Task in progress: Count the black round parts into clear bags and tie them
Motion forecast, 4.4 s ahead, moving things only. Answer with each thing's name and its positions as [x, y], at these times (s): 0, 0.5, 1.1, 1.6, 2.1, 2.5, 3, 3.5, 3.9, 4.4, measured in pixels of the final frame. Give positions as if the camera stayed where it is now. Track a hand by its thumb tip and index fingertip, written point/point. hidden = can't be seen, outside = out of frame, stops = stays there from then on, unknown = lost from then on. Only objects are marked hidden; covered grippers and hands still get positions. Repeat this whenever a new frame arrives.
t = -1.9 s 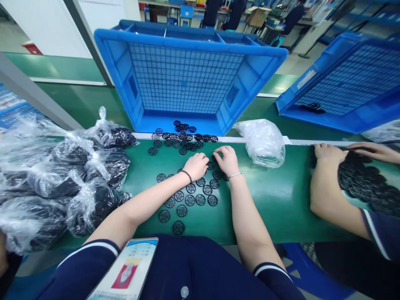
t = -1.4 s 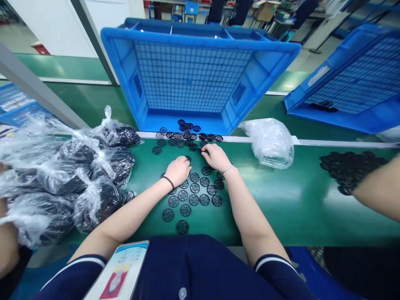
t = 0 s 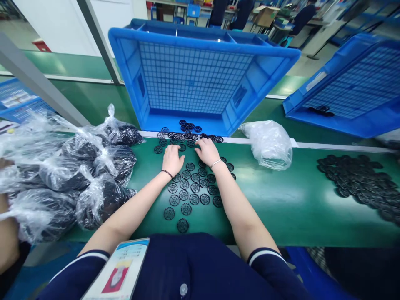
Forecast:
black round plastic part: hidden [184, 148] [307, 177] hidden hidden hidden hidden hidden hidden hidden
black round plastic part: [158, 150] [158, 150] [158, 150] [158, 150] [158, 150] [158, 150] [159, 151] [166, 160] stops
left hand: [182, 154]/[180, 147] [175, 153]/[172, 146] [173, 151]/[168, 146] [174, 153]/[169, 149] [174, 152]/[171, 149] [170, 152]/[170, 151] [158, 154]/[156, 147] [163, 158]/[160, 160] [164, 147]/[164, 141] [163, 151]/[161, 150]
right hand: [197, 147]/[195, 144] [181, 151]/[180, 146] [315, 170]/[312, 176] [332, 128]/[340, 128] unknown

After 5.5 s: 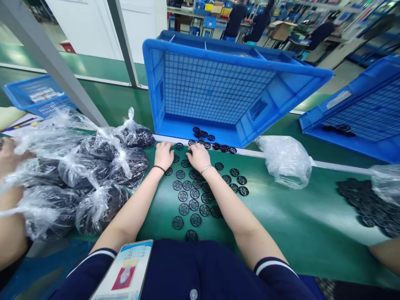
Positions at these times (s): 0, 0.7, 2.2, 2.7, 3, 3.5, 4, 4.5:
black round plastic part: hidden hidden [206, 147] [218, 146] [216, 147] [216, 148] hidden hidden
left hand: [172, 150]/[174, 145] [176, 146]/[175, 146] [197, 144]/[198, 144] [200, 153]/[199, 153] [205, 159]/[204, 158] [208, 152]/[214, 148] [211, 147]/[215, 147] [216, 149]/[218, 150]
right hand: [187, 152]/[187, 149] [198, 154]/[197, 153] [206, 147]/[208, 146] [218, 151]/[218, 149] [215, 147]/[215, 146] [230, 146]/[228, 144] [228, 160]/[229, 161] [230, 149]/[228, 148]

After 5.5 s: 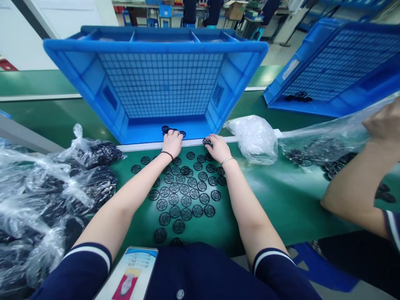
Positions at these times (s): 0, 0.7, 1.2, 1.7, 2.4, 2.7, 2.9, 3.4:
black round plastic part: [207, 142] [202, 152] hidden hidden hidden hidden hidden hidden
black round plastic part: hidden hidden hidden hidden [179, 137] [184, 144] [185, 145] [182, 150]
left hand: [181, 142]/[184, 139] [188, 149]/[187, 147] [165, 139]/[166, 135] [166, 145]/[164, 146] [165, 141]/[165, 141] [154, 137]/[153, 136] [144, 146]/[144, 146] [149, 155]/[148, 154]
right hand: [207, 144]/[205, 141] [201, 146]/[201, 148] [173, 136]/[173, 129] [174, 154]/[177, 153] [178, 134]/[177, 136] [186, 139]/[185, 140] [186, 142]/[183, 141] [181, 156]/[183, 155]

